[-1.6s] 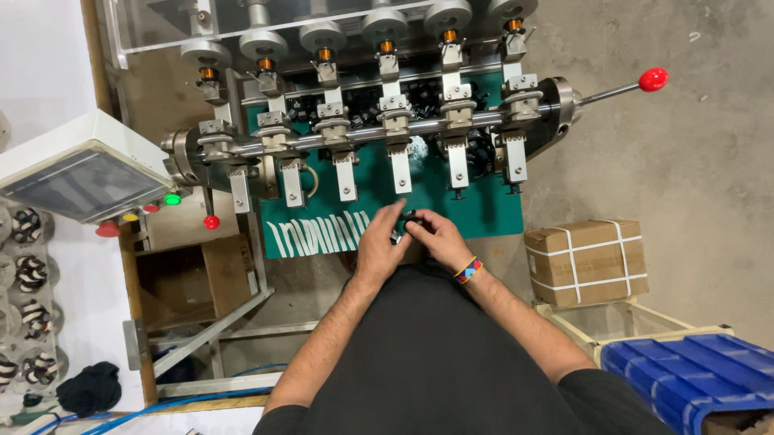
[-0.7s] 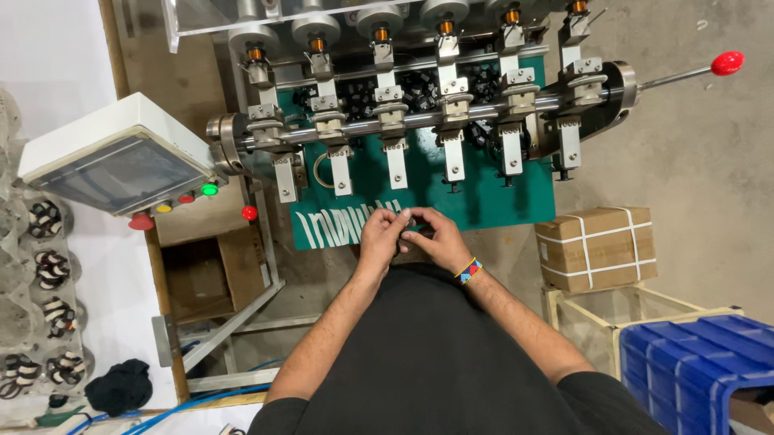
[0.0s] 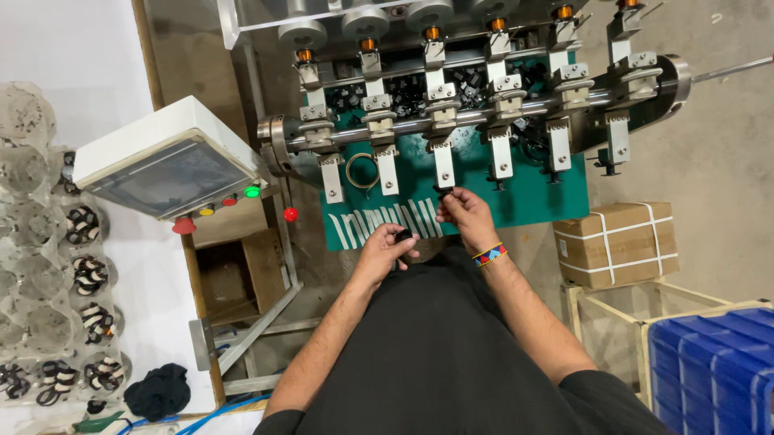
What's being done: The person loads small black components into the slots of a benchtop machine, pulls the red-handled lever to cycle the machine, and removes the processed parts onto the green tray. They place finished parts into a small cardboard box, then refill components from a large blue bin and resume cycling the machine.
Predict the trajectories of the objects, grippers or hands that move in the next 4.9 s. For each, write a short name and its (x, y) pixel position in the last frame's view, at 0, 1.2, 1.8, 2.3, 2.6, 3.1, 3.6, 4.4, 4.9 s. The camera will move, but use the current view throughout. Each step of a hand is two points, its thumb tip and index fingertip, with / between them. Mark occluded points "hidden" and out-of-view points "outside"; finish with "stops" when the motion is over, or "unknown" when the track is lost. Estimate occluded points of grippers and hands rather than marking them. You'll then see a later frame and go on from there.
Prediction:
small black plastic bobbin: (404, 236) (393, 200) (393, 200) (393, 200) (393, 200) (393, 200) hidden hidden hidden
small black plastic bobbin: hidden (367, 233) (348, 228) (352, 231) (351, 212) (345, 206) hidden hidden hidden
left hand: (409, 240)/(404, 231) (360, 229)/(366, 219) (338, 234)/(336, 219) (344, 229)/(343, 211) (330, 229)/(334, 220) (340, 240)/(344, 238) (379, 276)/(369, 271) (608, 321)/(590, 313) outside/(760, 371)
right hand: (449, 195)/(442, 193) (377, 235)/(374, 214) (347, 235)/(352, 219) (355, 238)/(348, 228) (352, 214)/(348, 212) (351, 212)/(346, 210) (507, 321)/(515, 322) (589, 427)/(580, 426) outside

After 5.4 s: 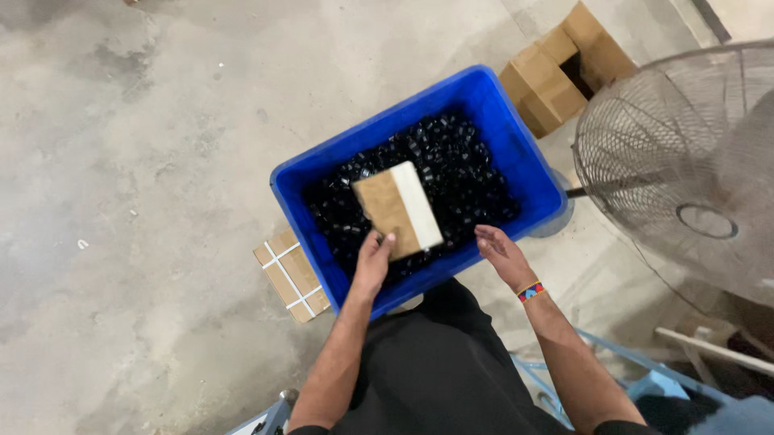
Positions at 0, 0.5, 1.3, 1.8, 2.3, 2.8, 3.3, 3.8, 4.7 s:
small cardboard box with white tape: (398, 211) (483, 170) (530, 187) (544, 175) (540, 133) (508, 105) (462, 106) (468, 127) (383, 162)
left hand: (394, 233)/(398, 229) (463, 200)/(467, 195) (482, 146)/(474, 116) (456, 172)/(453, 156) (440, 205)/(438, 188) (404, 250)/(397, 231) (354, 169)/(327, 175) (404, 157)/(399, 148) (479, 167)/(474, 141)
right hand: (484, 243)/(480, 229) (505, 183)/(492, 165) (562, 226)/(549, 214) (577, 217)/(557, 213) (565, 184)/(561, 165) (532, 158)/(526, 137) (467, 155)/(489, 121) (495, 181)/(481, 169) (467, 164)/(495, 147)

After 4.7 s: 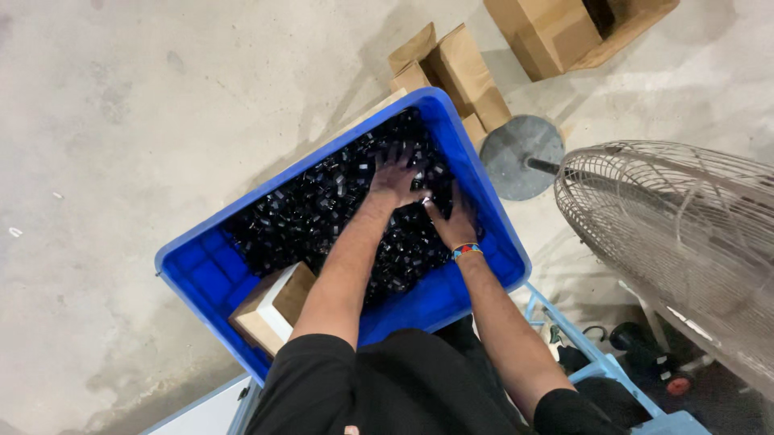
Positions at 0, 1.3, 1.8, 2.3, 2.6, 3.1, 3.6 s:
handful of black plastic bobbins: (426, 187) (364, 275) hidden hidden hidden hidden hidden
handful of black plastic bobbins: hidden hidden (404, 139) (387, 146) (382, 161) (359, 208) (332, 261)
left hand: (434, 194)/(432, 153) (363, 287)/(372, 261) (402, 150)/(403, 118) (391, 180)/(380, 139) (383, 192)/(378, 149) (352, 232)/(347, 207) (315, 280)/(296, 251)
right hand: (417, 198)/(456, 166) (348, 318)/(361, 272) (387, 145)/(399, 99) (371, 154)/(385, 97) (369, 183)/(372, 117) (348, 224)/(356, 185) (359, 268)/(348, 238)

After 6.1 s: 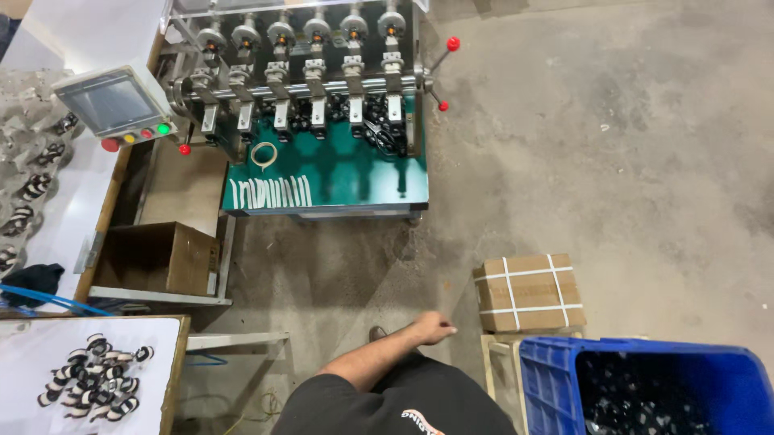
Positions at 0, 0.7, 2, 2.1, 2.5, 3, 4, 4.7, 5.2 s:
rotating six-arm metal shaft with red-knobbed handle: (298, 88) (298, 88) (298, 88) (298, 88) (298, 88) (298, 88) (298, 88) (308, 102) (327, 129)
short lever with red ball knob: (185, 149) (185, 149) (188, 154) (187, 154) (188, 151) (189, 153) (194, 158) (194, 162) (191, 168)
left hand: (462, 330)/(458, 328) (305, 307)/(304, 326) (184, 135)/(203, 159) (184, 133)/(203, 157) (189, 133)/(204, 152) (191, 134)/(209, 156) (196, 135)/(216, 156) (199, 149)/(213, 164) (197, 152)/(211, 167)

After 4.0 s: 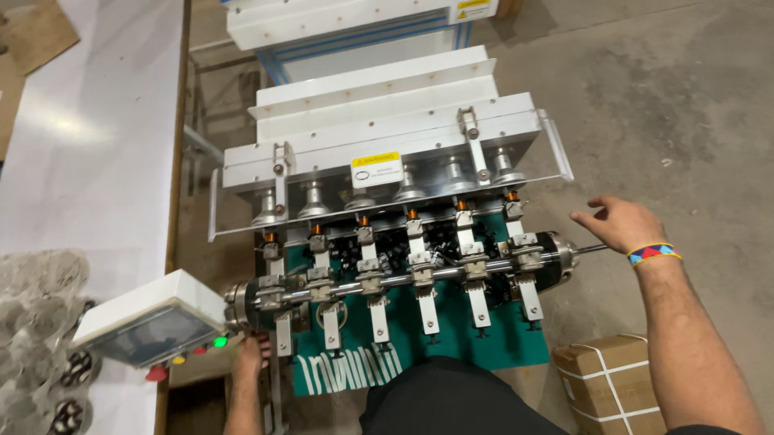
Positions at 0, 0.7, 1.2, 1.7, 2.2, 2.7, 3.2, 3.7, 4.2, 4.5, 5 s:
short lever with red ball knob: (253, 348) (252, 349) (249, 355) (256, 352) (259, 358) (251, 366) (251, 366) hidden hidden hidden hidden
left hand: (248, 314)/(272, 325) (254, 328)/(270, 335) (251, 330)/(268, 339) (255, 327)/(270, 335) (208, 343)/(238, 325) (209, 361)/(240, 344) (369, 420)/outside (407, 419)/(393, 425) outside outside outside
right hand: (576, 217)/(595, 204) (578, 231)/(603, 217) (564, 238)/(566, 244) unknown

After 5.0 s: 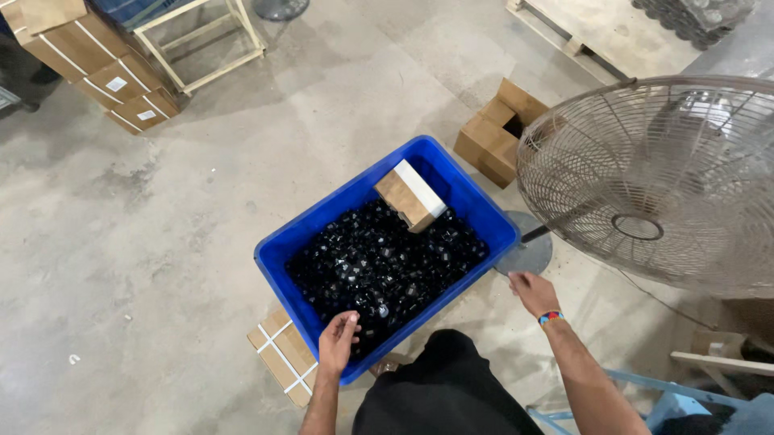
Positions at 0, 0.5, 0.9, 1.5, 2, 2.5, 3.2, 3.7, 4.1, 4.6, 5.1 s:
small cardboard box with white tape: (410, 196) (410, 200) (412, 204) (399, 218) (408, 234) (404, 231) (389, 240) (400, 219) stops
left hand: (352, 317)/(355, 313) (340, 270)/(326, 267) (336, 241)/(309, 245) (343, 247)/(321, 249) (366, 242)/(345, 239) (369, 238)/(359, 235) (374, 242)/(372, 244) (420, 225)/(408, 218) (366, 286)/(345, 293) (382, 271)/(353, 282) (395, 272)/(378, 287)
right hand: (507, 274)/(509, 279) (415, 183)/(431, 178) (402, 184)/(408, 190) (403, 210)/(396, 197) (411, 225)/(403, 208) (409, 226)/(399, 225) (386, 220)/(378, 240) (402, 201)/(396, 211) (424, 224)/(430, 214) (406, 263)/(434, 235) (404, 259)/(429, 245)

